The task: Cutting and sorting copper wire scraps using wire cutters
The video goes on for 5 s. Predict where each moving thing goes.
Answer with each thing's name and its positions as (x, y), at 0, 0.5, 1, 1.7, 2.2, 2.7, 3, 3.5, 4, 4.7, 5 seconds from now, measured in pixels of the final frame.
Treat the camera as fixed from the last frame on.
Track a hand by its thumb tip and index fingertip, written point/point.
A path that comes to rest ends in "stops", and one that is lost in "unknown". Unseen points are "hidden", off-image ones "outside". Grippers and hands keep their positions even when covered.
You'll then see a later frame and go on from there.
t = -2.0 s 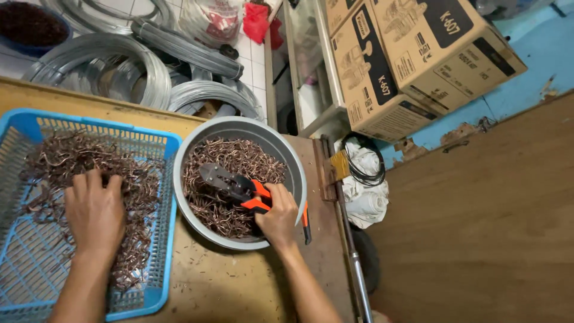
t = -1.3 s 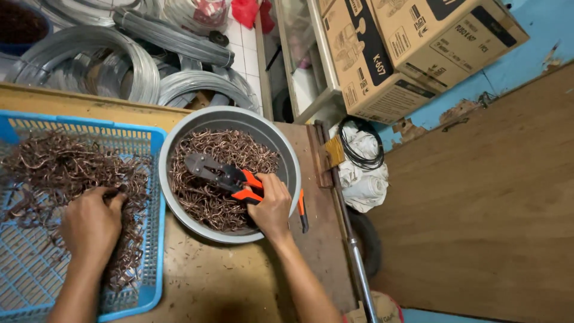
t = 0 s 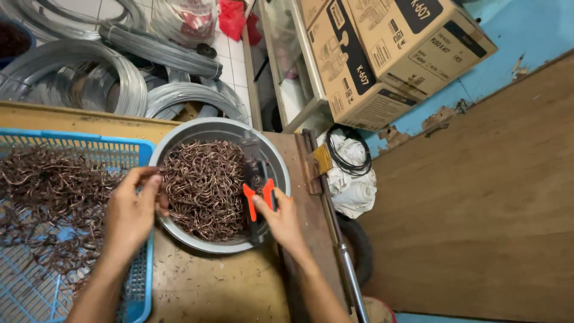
orange and black wire cutters: (257, 178) (259, 196) (229, 214) (232, 212) (239, 203) (240, 197) (235, 196) (236, 191) (248, 186) (245, 184) (239, 184)
small copper wire piece: (161, 170) (183, 177) (197, 181) (197, 182) (201, 192) (200, 190) (195, 186) (200, 174) hidden hidden hidden
left hand: (158, 180)/(162, 174) (182, 187)/(178, 176) (192, 191)/(191, 181) (194, 192)/(195, 186) (197, 200)/(197, 196) (197, 197)/(205, 211) (191, 192)/(200, 206) (195, 177)/(202, 191) (207, 188)/(192, 178) (68, 190)/(54, 187) (74, 195)/(65, 194)
right hand: (255, 196)/(274, 209) (267, 241)/(257, 216) (248, 262)/(242, 243) (258, 253)/(256, 236) (255, 231)/(278, 189) (262, 227)/(272, 190) (257, 225)/(265, 194) (259, 219)/(264, 209) (256, 214)/(267, 200) (247, 206)/(257, 198) (248, 210)/(256, 199)

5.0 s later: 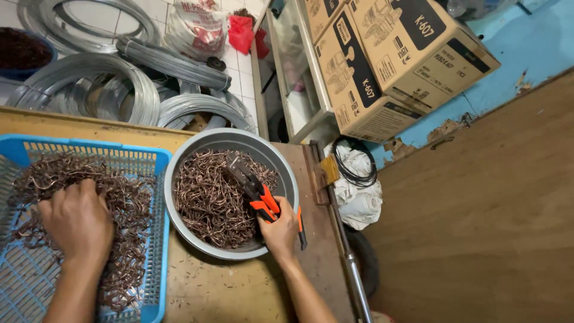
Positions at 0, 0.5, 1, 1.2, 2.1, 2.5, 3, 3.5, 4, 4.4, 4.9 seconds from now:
orange and black wire cutters: (254, 189) (250, 191) (264, 209) (267, 213) (253, 222) (251, 219) (252, 210) (253, 211) (248, 208) (248, 203) (251, 199)
small copper wire piece: hidden hidden (158, 182) (188, 187) (217, 184) (219, 186) (207, 195) (214, 194) (211, 193) (216, 190) (220, 185)
left hand: (101, 197)/(92, 195) (104, 202)/(96, 190) (169, 198)/(167, 185) (182, 199)/(187, 188) (209, 195)/(217, 187) (213, 198)/(221, 187) (205, 204)/(202, 198) (208, 203)/(204, 190) (208, 200)/(205, 188) (211, 200)/(207, 187) (216, 193)/(212, 182)
right hand: (261, 214)/(270, 204) (264, 220)/(278, 201) (265, 234)/(278, 243) (269, 249)/(270, 242) (268, 262)/(271, 251) (261, 257)/(263, 239) (268, 254)/(274, 240) (264, 255)/(272, 232) (259, 243)/(273, 212) (263, 234)/(275, 205) (272, 227)/(275, 210)

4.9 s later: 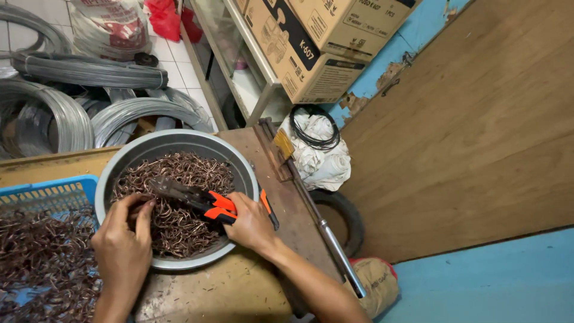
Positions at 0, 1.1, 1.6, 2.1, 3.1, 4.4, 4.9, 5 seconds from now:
orange and black wire cutters: (199, 200) (212, 191) (228, 195) (224, 196) (223, 199) (220, 209) (209, 219) (203, 226)
small copper wire piece: (152, 198) (164, 198) hidden hidden hidden hidden hidden hidden
small copper wire piece: hidden hidden hidden hidden hidden (97, 216) (131, 209) (138, 203)
left hand: (150, 208)/(141, 198) (161, 207)/(158, 203) (161, 218)/(149, 199) (45, 274)/(27, 266) (38, 253)/(37, 252) (90, 225)/(95, 226) (128, 231)/(125, 207) (133, 227)/(132, 204)
right hand: (230, 222)/(228, 204) (238, 222)/(242, 199) (229, 219)/(235, 209) (225, 227)/(227, 224) (226, 230)/(227, 222) (228, 237)/(225, 203) (231, 245)/(221, 208) (218, 251)/(213, 214)

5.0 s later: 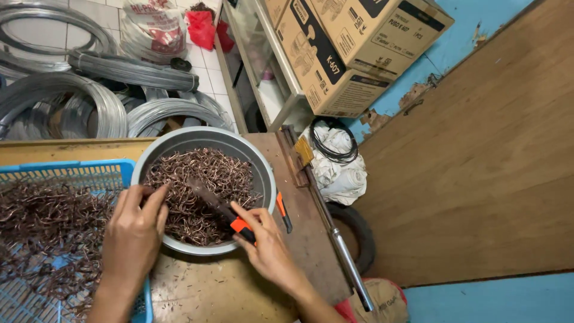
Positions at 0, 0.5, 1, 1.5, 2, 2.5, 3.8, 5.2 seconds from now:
orange and black wire cutters: (224, 213) (222, 213) (222, 212) (226, 212) (221, 214) (214, 213) (217, 199) (235, 190)
small copper wire piece: (170, 184) (169, 183) (181, 199) (163, 193) (171, 191) (170, 193) (175, 185) hidden
left hand: (163, 205)/(165, 184) (166, 206)/(167, 184) (180, 205)/(177, 201) (160, 200)/(156, 193) (169, 193)/(166, 191) (170, 194)/(163, 196) (177, 188)/(171, 193) (206, 200)/(198, 186)
right hand: (235, 238)/(235, 203) (228, 238)/(228, 203) (228, 238)/(229, 204) (239, 241)/(237, 202) (242, 247)/(235, 203) (238, 246)/(229, 202) (245, 223)/(243, 193) (247, 210)/(253, 200)

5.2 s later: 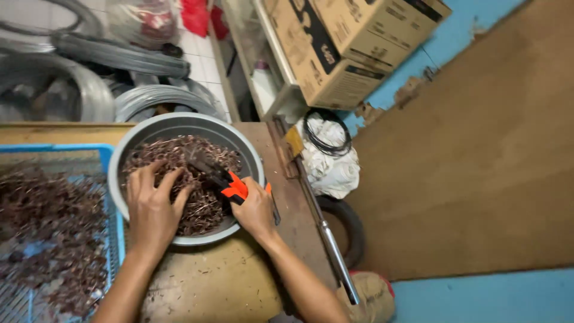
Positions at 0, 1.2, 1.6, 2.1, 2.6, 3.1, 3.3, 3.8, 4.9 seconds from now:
orange and black wire cutters: (221, 178) (206, 182) (205, 182) (206, 182) (206, 182) (208, 181) (208, 181) (209, 174) (223, 176)
small copper wire piece: hidden hidden hidden hidden (131, 211) (127, 189) (127, 182) (129, 194) (130, 215)
left hand: (188, 187)/(179, 172) (92, 254)/(83, 244) (89, 249)/(96, 235) (92, 239)/(91, 239) (119, 217)/(123, 208) (119, 205)/(125, 176) (126, 203)/(122, 175) (128, 203)/(126, 196) (131, 227)/(126, 228)
right hand: (233, 199)/(239, 188) (232, 202)/(232, 185) (231, 203)/(232, 185) (229, 203)/(233, 185) (232, 203)/(233, 187) (233, 201)/(234, 178) (230, 201)/(236, 191) (220, 195)/(227, 183) (237, 206)/(227, 203)

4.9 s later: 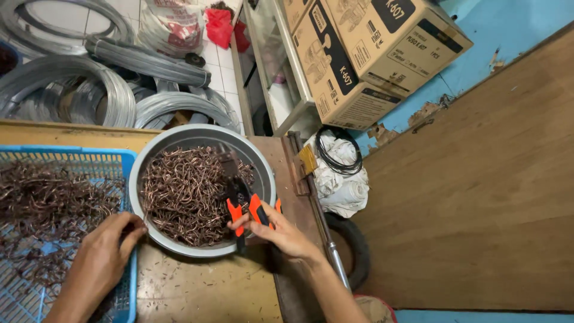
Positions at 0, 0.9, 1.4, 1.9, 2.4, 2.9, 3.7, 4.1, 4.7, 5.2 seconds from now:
orange and black wire cutters: (239, 193) (225, 201) (228, 194) (228, 187) (227, 181) (223, 185) (250, 188) (247, 210) (246, 205) (241, 204)
small copper wire piece: (144, 223) (179, 196) (183, 190) (184, 185) (185, 182) (181, 179) hidden hidden hidden hidden
left hand: (144, 234)/(139, 235) (173, 210)/(176, 193) (175, 209)/(180, 188) (176, 199)/(179, 185) (176, 195)/(181, 182) (172, 197)/(178, 179) (195, 197)/(187, 177) (104, 230)/(92, 219) (94, 236)/(101, 235) (114, 201)/(124, 189)
right hand: (250, 225)/(239, 220) (235, 235)/(242, 222) (255, 227)/(256, 214) (273, 220)/(255, 191) (261, 204)/(258, 172) (249, 210)/(256, 188) (252, 212)/(255, 212) (241, 234)/(244, 224) (239, 237)/(243, 224) (235, 233)/(240, 230)

